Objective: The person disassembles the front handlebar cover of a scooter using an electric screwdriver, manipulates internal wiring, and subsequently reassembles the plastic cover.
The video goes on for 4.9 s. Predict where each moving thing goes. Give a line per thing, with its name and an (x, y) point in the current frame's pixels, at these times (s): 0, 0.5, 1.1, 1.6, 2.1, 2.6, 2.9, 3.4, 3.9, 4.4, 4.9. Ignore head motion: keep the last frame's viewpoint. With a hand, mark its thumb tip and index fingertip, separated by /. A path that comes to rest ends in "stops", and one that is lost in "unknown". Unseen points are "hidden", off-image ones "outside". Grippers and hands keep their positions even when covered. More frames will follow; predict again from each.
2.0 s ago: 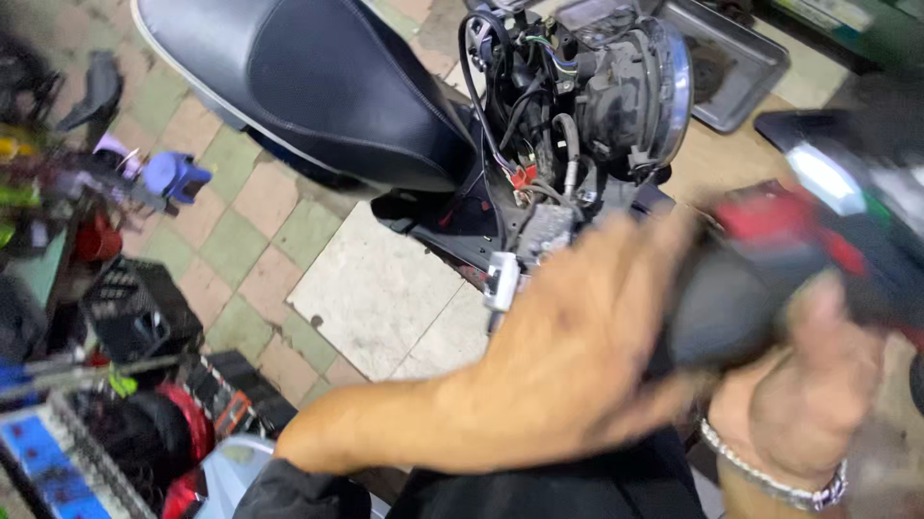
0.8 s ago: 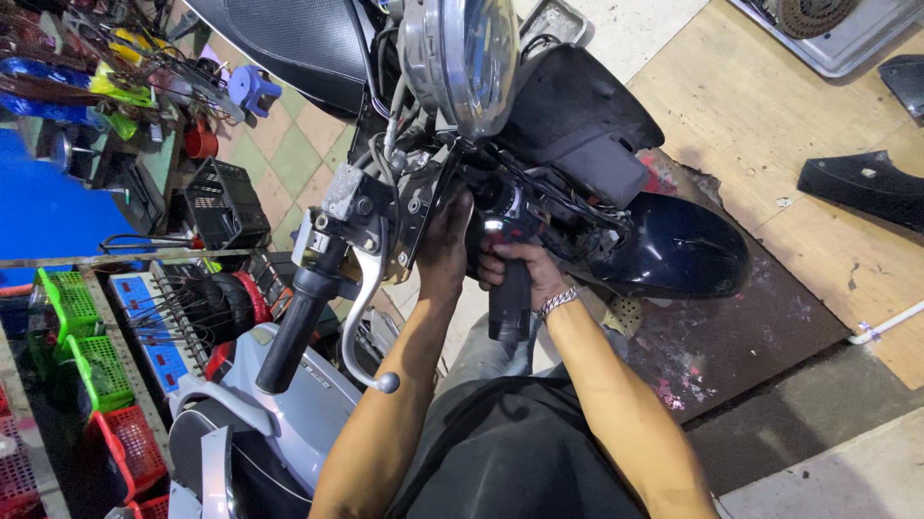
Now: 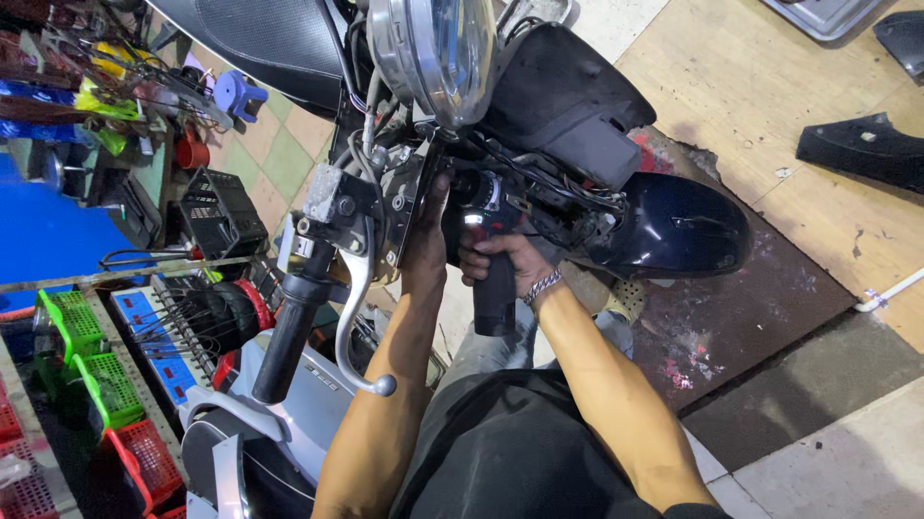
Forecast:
red and grey cordless screwdriver: (492, 242) (488, 238) (482, 233) (473, 221) (533, 274) (535, 292) (515, 286) (471, 218) outside outside (287, 23)
scooter handlebar assembly with headlight: (383, 123) (383, 123) (383, 123) (387, 106) (347, 86) (327, 107) (301, 106) (214, 133) (30, 72) (100, 91) (290, 87)
left hand: (442, 184)/(430, 184) (441, 184)/(436, 183) (439, 177)/(457, 206) (442, 233)/(441, 233) (324, 244)/(343, 247) (323, 232)/(343, 252) (313, 228)/(337, 249) (279, 241)/(270, 177) (267, 62)/(232, 25) (283, 58)/(234, 18) (339, 225)/(367, 211)
right hand: (484, 244)/(470, 243) (483, 244)/(472, 245) (479, 242)/(467, 242) (463, 248)/(453, 230) (487, 308)/(482, 283) (463, 310)/(467, 292) (436, 307)/(441, 278) (367, 260)/(380, 238) (213, 191)/(217, 127) (267, 265)/(258, 222) (359, 254)/(355, 249)

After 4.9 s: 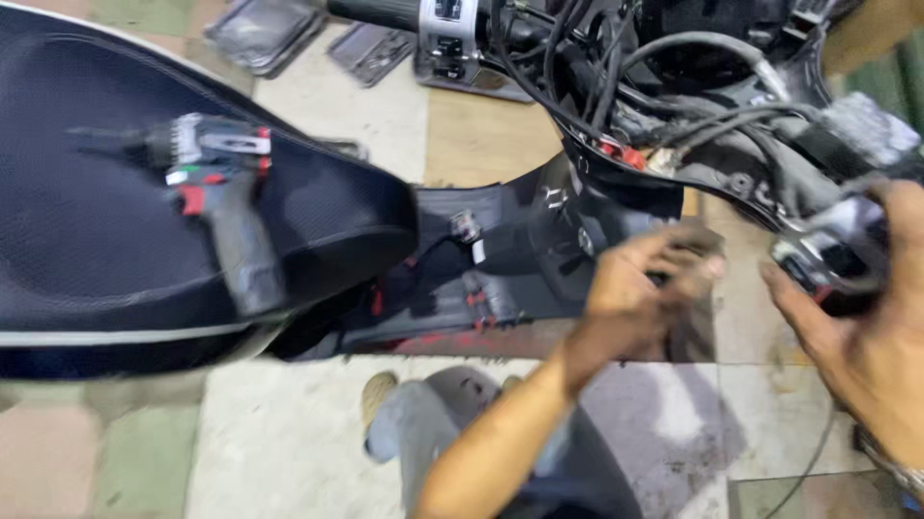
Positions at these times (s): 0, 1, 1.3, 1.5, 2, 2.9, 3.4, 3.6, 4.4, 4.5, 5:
scooter handlebar assembly with headlight: (693, 79) (719, 119) (688, 110) (667, 69) (691, 87) (692, 79) (705, 70) (705, 72) (724, 66) (712, 69) (698, 80)
left hand: (720, 263)/(711, 232) (739, 312)/(759, 277) (778, 287)/(787, 264) (768, 282)/(781, 261) (885, 264)/(789, 269) (837, 235)/(797, 282) (840, 232)/(788, 270) (865, 223)/(808, 267) (879, 230)/(796, 260) (869, 232)/(777, 252) (851, 236)/(752, 252)
right hand: (765, 272)/(850, 217) (799, 298)/(818, 276) (828, 284)/(836, 267) (815, 286)/(879, 213) outside/(889, 317) (783, 277)/(754, 287) (813, 270)/(783, 275) (796, 270)/(771, 284) (861, 205)/(800, 209) (846, 208)/(792, 212) (834, 209)/(774, 241)

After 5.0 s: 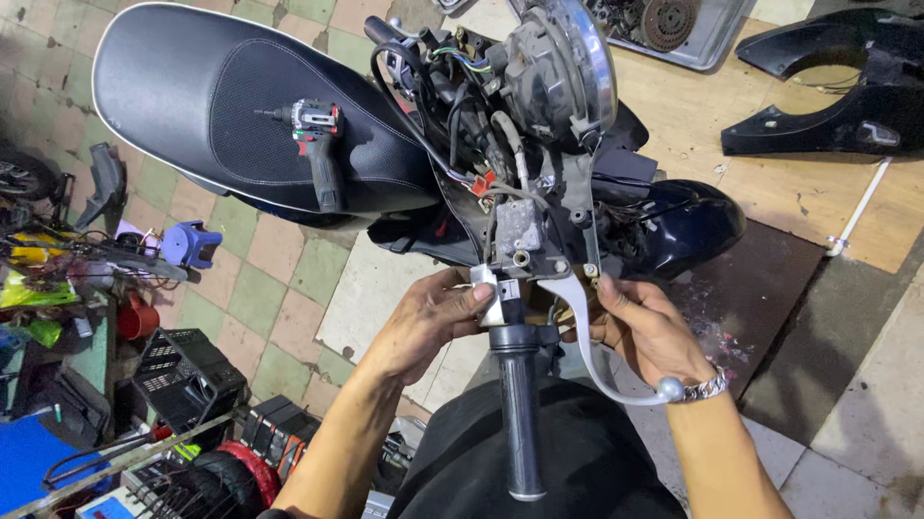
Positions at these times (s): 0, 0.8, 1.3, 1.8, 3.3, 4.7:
left hand: (483, 285)/(494, 278) (478, 283)/(502, 288) (478, 283)/(501, 280) (473, 289)/(504, 287) (904, 22)/(903, 32) (331, 106)/(310, 159)
right hand: (606, 280)/(572, 286) (610, 283)/(576, 278) (614, 290)/(571, 279) (634, 298)/(591, 294) outside outside

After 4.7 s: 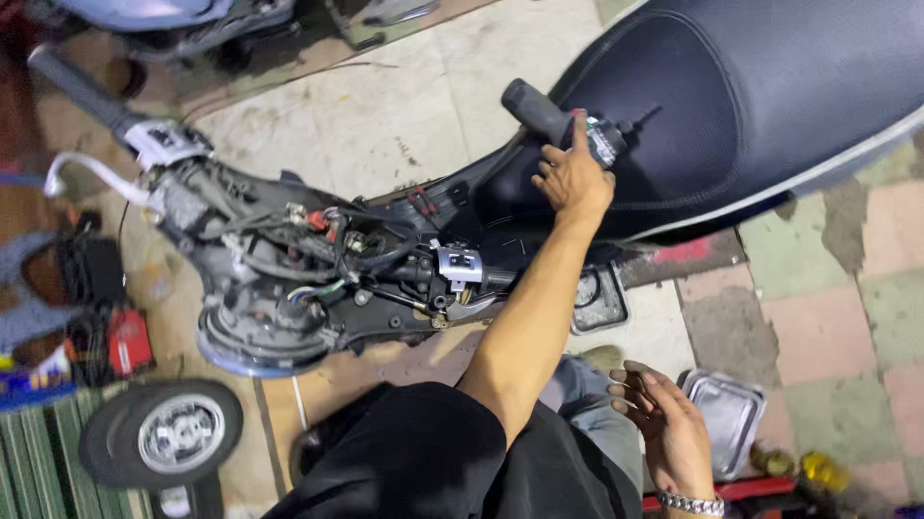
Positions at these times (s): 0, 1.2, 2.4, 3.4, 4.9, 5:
black scooter seat: (722, 115) (722, 115) (459, 127) (640, 92) (651, 95) (651, 95)
black handlebar cover with display: hidden hidden (742, 95) hidden outside (921, 323)
left hand: (606, 174)/(571, 105) (500, 271)/(499, 257) (626, 216)/(534, 208) (784, 166)/(839, 106) (896, 309)/(889, 311) (899, 319)/(908, 322)
right hand: (650, 375)/(626, 364) (707, 305)/(705, 294) (663, 146)/(682, 106) unknown

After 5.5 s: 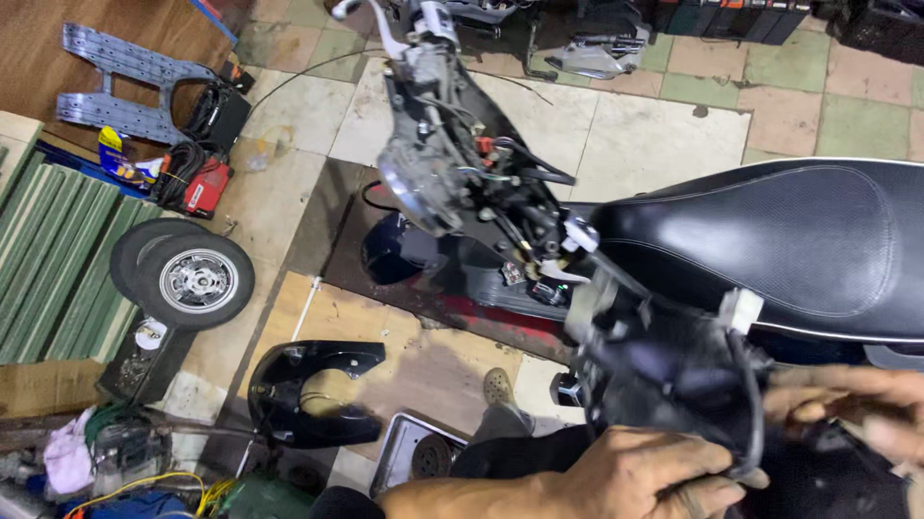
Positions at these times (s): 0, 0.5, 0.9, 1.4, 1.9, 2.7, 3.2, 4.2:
black handlebar cover with display: (707, 396) (701, 243) (684, 233) (715, 169) (742, 114) (655, 109) (642, 131) (591, 152)
white wiring connector: (741, 308) (781, 130) hidden hidden hidden (615, 112) (557, 129) (503, 150)
left hand: (728, 480)/(734, 463) (686, 325)/(697, 275) (498, 105)/(504, 96) (491, 147)/(486, 146) (475, 154)/(516, 135) (499, 173)/(494, 168) (494, 162)/(490, 154) (488, 151)/(486, 152)
right hand: (871, 430)/(814, 371) (752, 227)/(694, 190) (763, 99)/(747, 79) unknown

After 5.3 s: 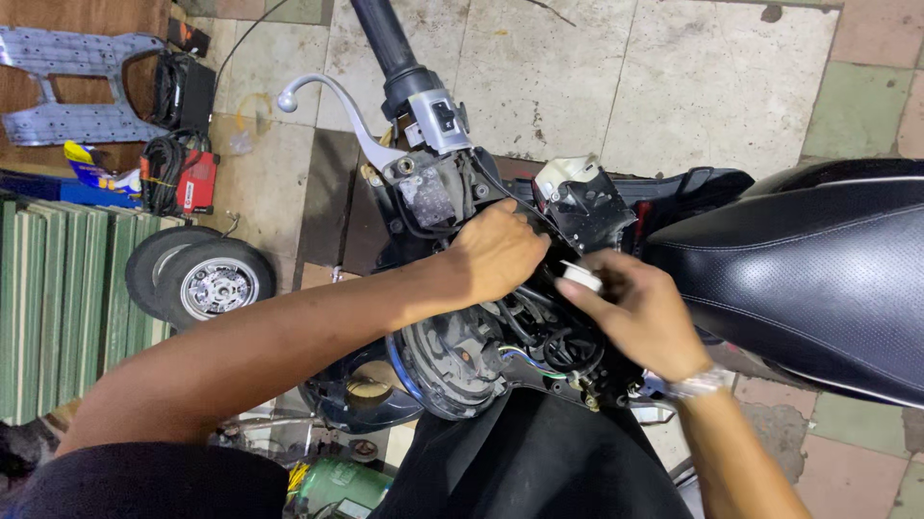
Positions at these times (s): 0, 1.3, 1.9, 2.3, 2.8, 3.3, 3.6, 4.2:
black handlebar cover with display: (606, 245) (614, 263) stops
left hand: (523, 259)/(520, 258) (521, 259)/(518, 260) (510, 267)/(508, 258) (514, 266)/(512, 253) (519, 265)/(519, 249) (512, 265)/(509, 252) (519, 270)/(523, 246) (511, 274)/(511, 253)
right hand: (574, 285)/(572, 277) (550, 280)/(556, 263) (553, 289)/(558, 271) (552, 291)/(558, 271) (555, 286)/(556, 267) (546, 297)/(553, 292) (538, 293)/(547, 273) (549, 282)/(552, 266)

